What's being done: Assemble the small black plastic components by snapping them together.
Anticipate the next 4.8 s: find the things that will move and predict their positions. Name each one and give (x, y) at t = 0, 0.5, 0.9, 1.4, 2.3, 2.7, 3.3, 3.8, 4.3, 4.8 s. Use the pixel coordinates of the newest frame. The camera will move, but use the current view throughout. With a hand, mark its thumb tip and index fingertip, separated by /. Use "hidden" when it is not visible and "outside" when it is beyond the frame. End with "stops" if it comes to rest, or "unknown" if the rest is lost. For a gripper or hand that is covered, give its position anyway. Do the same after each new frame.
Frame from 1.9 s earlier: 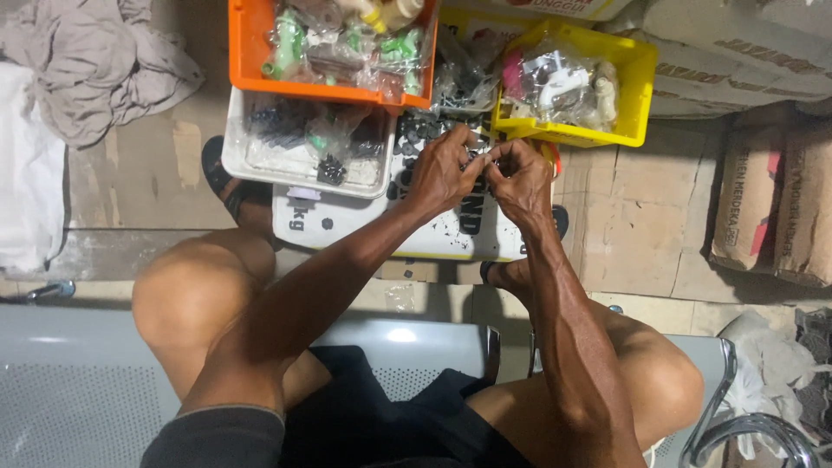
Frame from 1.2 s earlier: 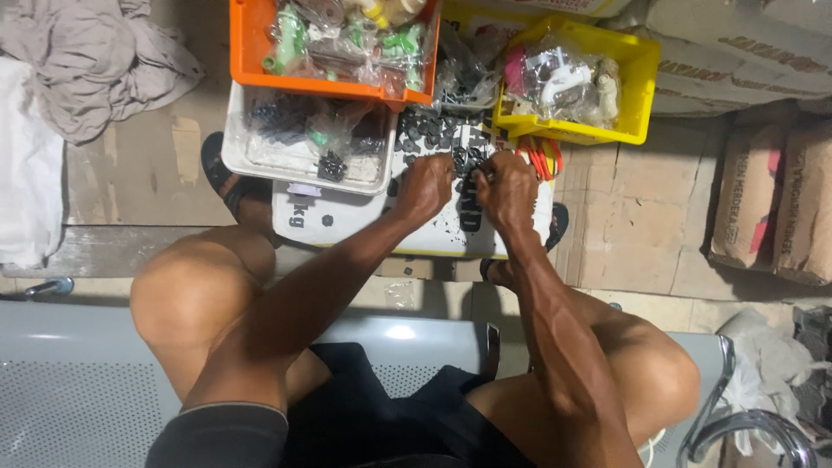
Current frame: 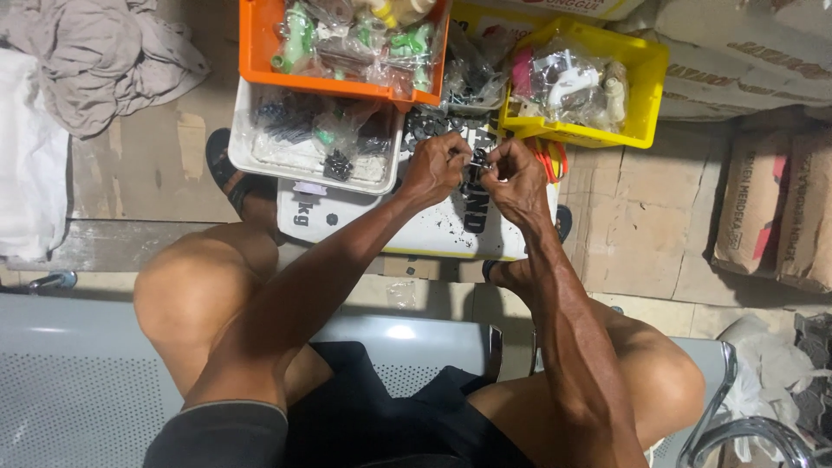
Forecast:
left hand: (466, 155)/(472, 154) (470, 152)/(466, 156) (454, 170)/(450, 171) (443, 161)/(443, 167) (454, 170)/(461, 173) (455, 171)/(457, 175) (460, 159)/(465, 158) (454, 161)/(454, 163) (441, 165)/(443, 169) (454, 165)/(469, 142)
right hand: (490, 173)/(489, 161) (477, 159)/(486, 159) (491, 177)/(493, 175) (463, 182)/(463, 173) (482, 169)/(475, 164) (476, 171)/(476, 163) (482, 163)/(479, 153) (472, 185)/(478, 178) (471, 166)/(475, 162) (480, 167)/(482, 165)

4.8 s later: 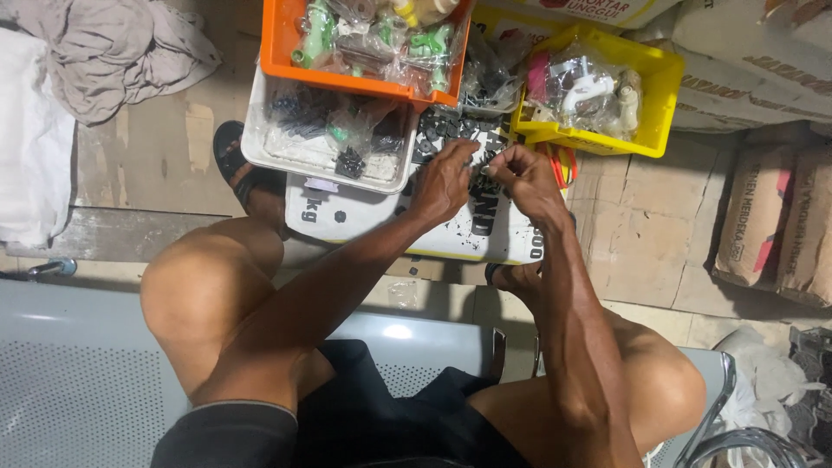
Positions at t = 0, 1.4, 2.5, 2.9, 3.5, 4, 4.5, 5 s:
thin metal nail: hidden hidden hidden hidden (501, 155) (537, 146) (517, 164) (507, 173)
left hand: (464, 166)/(481, 144) (479, 173)/(478, 178) (455, 164)/(454, 162) (449, 160)/(454, 158) (483, 159)/(493, 148) (515, 142)/(525, 142) (491, 166)/(494, 170) (493, 168)/(500, 178)
right hand: (491, 169)/(493, 167) (499, 181)/(499, 176) (480, 187)/(490, 177) (479, 163)/(482, 159) (510, 152)/(507, 140) (558, 159)/(557, 147) (527, 166)/(525, 161) (519, 173)/(514, 167)

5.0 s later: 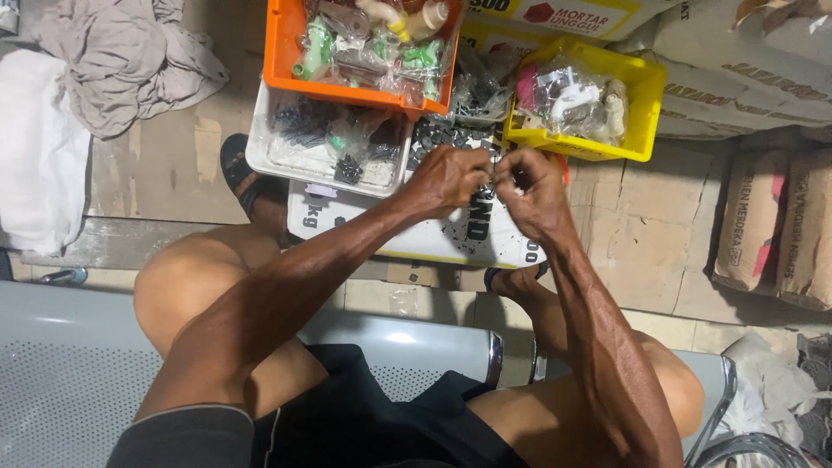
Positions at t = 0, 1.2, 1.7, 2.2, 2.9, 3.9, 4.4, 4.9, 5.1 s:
small black plastic piece: hidden hidden hidden hidden (497, 178) (477, 178) (476, 174) hidden hidden
left hand: (479, 174)/(486, 184) (456, 183)/(455, 186) (457, 197)/(455, 192) (465, 201)/(463, 198) (465, 189)/(470, 185) (469, 180)/(472, 184) (473, 169)/(477, 168) (452, 180)/(453, 182) (456, 181)/(456, 184)
right hand: (504, 178)/(498, 173) (494, 187)/(498, 180) (516, 174)/(505, 166) (500, 181)/(495, 178) (499, 187)/(501, 181) (480, 182)/(481, 176) (481, 181)/(482, 173) (490, 189)/(490, 184) (475, 189)/(468, 184)

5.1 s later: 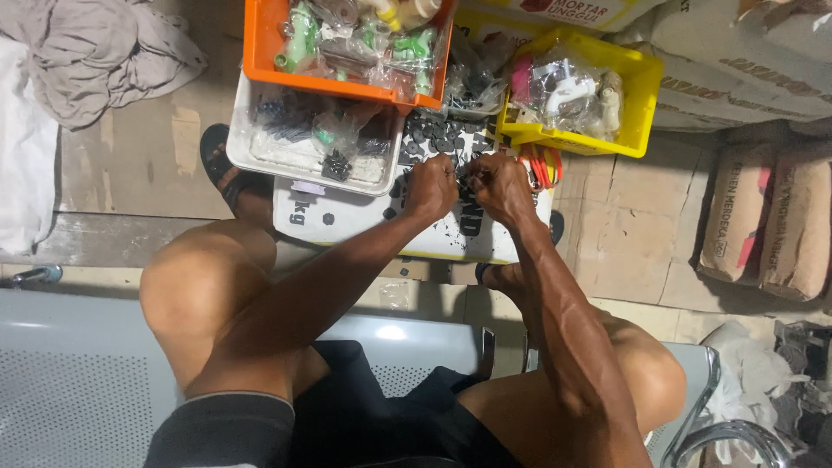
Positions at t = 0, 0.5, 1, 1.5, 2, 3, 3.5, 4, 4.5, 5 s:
small black plastic piece: hidden hidden (492, 166) (486, 167) (468, 181) (480, 161) hidden hidden hidden hidden
left hand: (450, 175)/(450, 178) (452, 181)/(453, 184) (481, 171)/(485, 171) (469, 170)/(476, 175) (460, 182)/(462, 187) (474, 156)/(472, 163) (453, 164)/(451, 169) (452, 174)/(452, 181) (473, 166)/(488, 147) (471, 157)/(472, 163)
right hand: (471, 184)/(464, 178) (483, 167)/(483, 163) (504, 163)/(496, 157) (496, 171)/(487, 164) (471, 191)/(472, 183) (479, 168)/(484, 162) (509, 179)/(511, 177) (522, 166)/(518, 158) (510, 172)/(504, 166) (503, 160)/(499, 152)

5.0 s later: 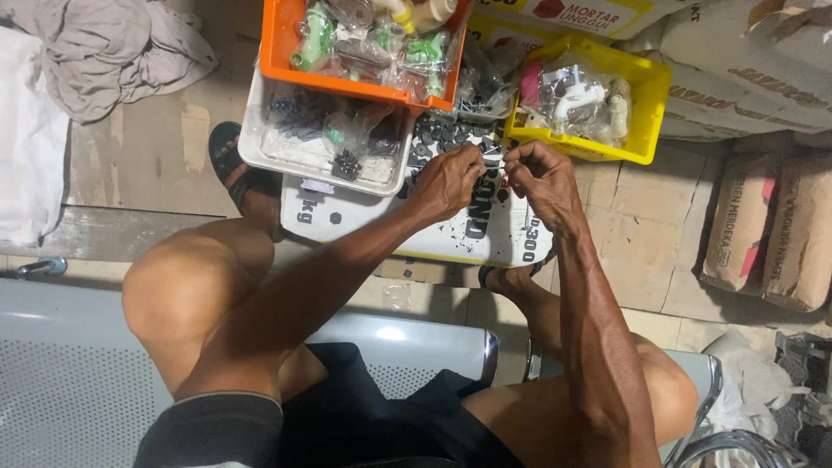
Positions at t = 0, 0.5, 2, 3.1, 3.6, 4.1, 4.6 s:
thin metal nail: (501, 166) (486, 155) hidden hidden hidden hidden hidden
left hand: (476, 163)/(477, 170) (472, 160)/(475, 167) (468, 176)/(462, 181) (485, 168)/(487, 175) (488, 157)/(493, 162) (499, 171)/(492, 171) (496, 157)/(491, 159)
right hand: (508, 167)/(504, 160) (494, 161)/(491, 154) (488, 161)/(488, 155) (505, 173)/(506, 170) (502, 169)/(510, 159) (500, 180)/(510, 168) (521, 190)/(520, 176)

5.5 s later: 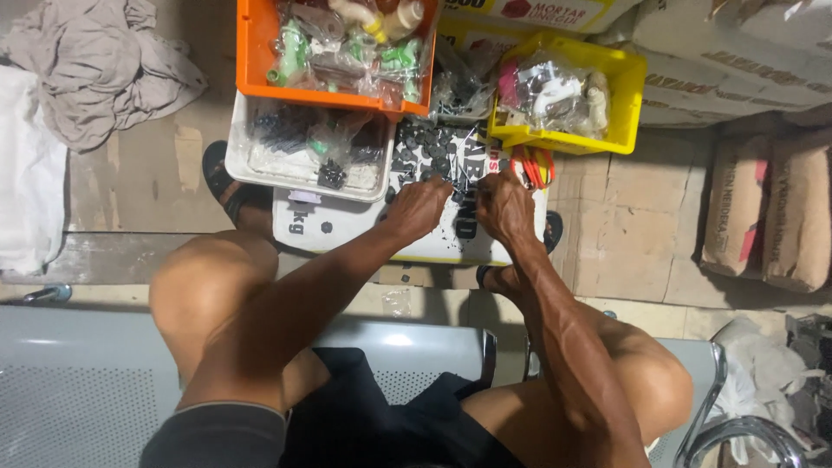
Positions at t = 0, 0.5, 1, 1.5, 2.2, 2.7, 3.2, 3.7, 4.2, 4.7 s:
small black plastic piece: hidden (438, 183) (461, 184) (476, 179) hidden hidden hidden hidden hidden hidden
small black plastic piece: hidden hidden hidden hidden hidden hidden hidden (455, 187) (464, 164) (468, 172)
thin metal nail: hidden hidden hidden hidden hidden hidden (474, 187) (490, 173) (490, 164) (473, 176)
left hand: (439, 196)/(446, 197) (438, 183)/(445, 184) (453, 173)/(450, 165) (468, 175)/(480, 170) (423, 209)/(426, 200) (441, 209)/(443, 209) (456, 205)/(456, 207) (460, 193)/(463, 188) (468, 170)/(465, 152) (463, 161)/(461, 155)
right hand: (482, 196)/(478, 191) (485, 180)/(480, 162) (471, 194)/(467, 179) (475, 179)/(482, 163) (485, 190)/(484, 187) (488, 205)/(485, 201) (484, 190)/(479, 188) (500, 172)/(489, 164) (494, 170)/(491, 162) (482, 187)/(480, 172)

